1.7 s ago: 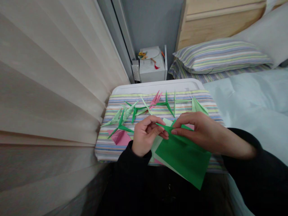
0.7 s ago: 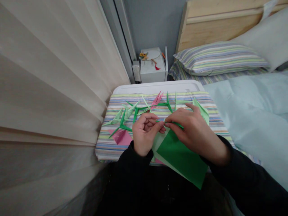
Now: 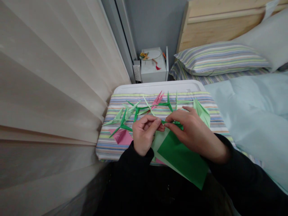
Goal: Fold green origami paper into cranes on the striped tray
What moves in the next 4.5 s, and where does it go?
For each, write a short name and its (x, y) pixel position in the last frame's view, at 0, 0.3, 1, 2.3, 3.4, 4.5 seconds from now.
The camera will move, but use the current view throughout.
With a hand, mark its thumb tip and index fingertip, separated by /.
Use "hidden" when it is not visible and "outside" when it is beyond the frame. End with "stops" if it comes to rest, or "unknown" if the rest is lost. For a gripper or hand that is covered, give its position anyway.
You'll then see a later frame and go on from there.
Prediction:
left hand: (161, 120)/(159, 122) (155, 116)/(156, 117) (163, 120)/(161, 122) (172, 129)/(167, 128) (173, 128)/(172, 126) (175, 132)/(173, 126)
right hand: (166, 124)/(166, 128) (168, 124)/(169, 128) (166, 124)/(167, 128) (180, 122)/(178, 119) (177, 127)/(182, 127) (180, 120)/(183, 125)

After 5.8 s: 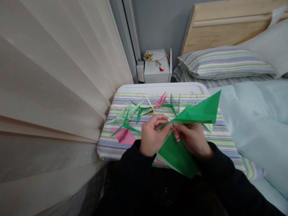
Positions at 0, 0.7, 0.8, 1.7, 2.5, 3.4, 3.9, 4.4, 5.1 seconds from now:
partly folded green origami paper: (198, 113) (203, 112) (201, 112) (182, 105) (188, 101) (200, 117) (203, 114) (205, 112) (209, 118)
left hand: (173, 124)/(168, 120) (175, 125)/(169, 117) (176, 126)/(171, 118) (180, 127)/(170, 133) (181, 127)/(172, 134) (175, 125)/(169, 126) (161, 119)/(160, 122) (175, 122)/(169, 124) (170, 119)/(165, 119)
right hand: (172, 123)/(174, 129) (179, 119)/(182, 126) (177, 121)/(180, 127) (173, 124)/(177, 128) (181, 118)/(184, 122) (175, 122)/(181, 134) (180, 118)/(184, 127) (177, 120)/(183, 132) (182, 116)/(182, 125)

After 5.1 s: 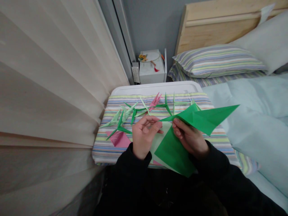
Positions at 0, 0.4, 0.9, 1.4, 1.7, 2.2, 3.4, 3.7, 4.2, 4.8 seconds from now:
partly folded green origami paper: (200, 119) (199, 125) (200, 119) (194, 108) (179, 105) (178, 107) (170, 106) (171, 106) stops
left hand: (162, 122)/(158, 121) (166, 125)/(162, 125) (167, 130)/(165, 130) (166, 124)/(161, 129) (170, 127)/(164, 127) (170, 126)/(167, 129) (171, 126)/(166, 128) (173, 127)/(167, 128) (175, 130)/(165, 132) (174, 130)/(164, 133)
right hand: (174, 118)/(175, 127) (172, 123)/(174, 128) (171, 125)/(172, 127) (175, 117)/(182, 126) (170, 121)/(173, 129) (167, 124)/(169, 128) (167, 123)/(169, 126) (167, 126)/(170, 127) (170, 126)/(173, 126) (175, 123)/(175, 123)

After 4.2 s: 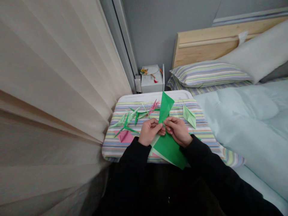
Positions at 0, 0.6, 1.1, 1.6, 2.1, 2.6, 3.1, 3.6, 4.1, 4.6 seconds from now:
partly folded green origami paper: (165, 107) (165, 107) (169, 109) (160, 108) (163, 112) (156, 112) (163, 115) (162, 115) (159, 114) (163, 116)
stack of paper sheets, green on top: (171, 148) (171, 148) (171, 148) (171, 148) (171, 148) (171, 148) (174, 148) (172, 148) (175, 137) (180, 142)
left hand: (166, 124)/(161, 127) (166, 124)/(159, 127) (160, 119)/(161, 125) (157, 121)/(156, 118) (162, 122)/(159, 116) (155, 117)/(153, 113) (160, 122)/(159, 117) (159, 121)/(158, 117) (156, 119)/(155, 115) (158, 120)/(156, 115)
right hand: (163, 121)/(166, 122) (166, 118)/(168, 120) (164, 121)/(166, 124) (162, 122)/(165, 124) (163, 120)/(163, 113) (170, 120)/(167, 122) (168, 132)/(174, 125) (169, 128)/(171, 124) (183, 111)/(181, 104) (174, 121)/(181, 113)

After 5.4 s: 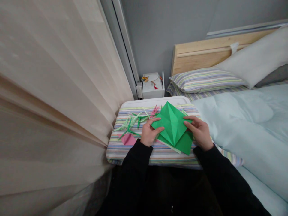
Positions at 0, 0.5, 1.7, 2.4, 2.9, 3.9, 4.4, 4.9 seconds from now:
partly folded green origami paper: (171, 122) (173, 124) (169, 140) (171, 127) (160, 121) (165, 122) (167, 123) (165, 122)
left hand: (165, 128)/(161, 119) (163, 126)/(160, 121) (171, 137)/(163, 138) (154, 120)/(160, 117) (163, 130)/(164, 129) (164, 128)/(159, 117) (169, 134)/(170, 126) (165, 128)/(160, 133)
right hand: (183, 122)/(183, 119) (184, 126)/(184, 120) (169, 126)/(167, 115) (183, 118)/(185, 118) (169, 125)/(166, 126) (177, 129)/(176, 129) (182, 128)/(178, 127) (178, 128)/(178, 129)

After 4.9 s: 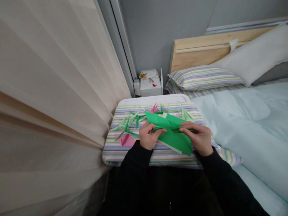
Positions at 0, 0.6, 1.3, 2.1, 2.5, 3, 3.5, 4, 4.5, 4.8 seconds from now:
partly folded green origami paper: (166, 122) (159, 120) (159, 121) (156, 120) (159, 122) (158, 122) (154, 121) (154, 121) (154, 121) (152, 119)
left hand: (166, 129)/(161, 134) (158, 122)/(148, 123) (164, 128)/(163, 125) (159, 123)/(156, 124) (167, 129)/(162, 131) (161, 125)/(157, 129) (158, 122)/(152, 128) (159, 123)/(153, 128) (160, 123)/(152, 129) (156, 120)/(138, 113)
right hand: (180, 128)/(180, 129) (168, 124)/(171, 127) (174, 126)/(176, 125) (177, 122)/(180, 123) (174, 124)/(172, 127) (182, 125)/(181, 126) (177, 128)/(177, 121) (174, 124)/(177, 126) (172, 122)/(177, 121) (169, 124)/(171, 123)

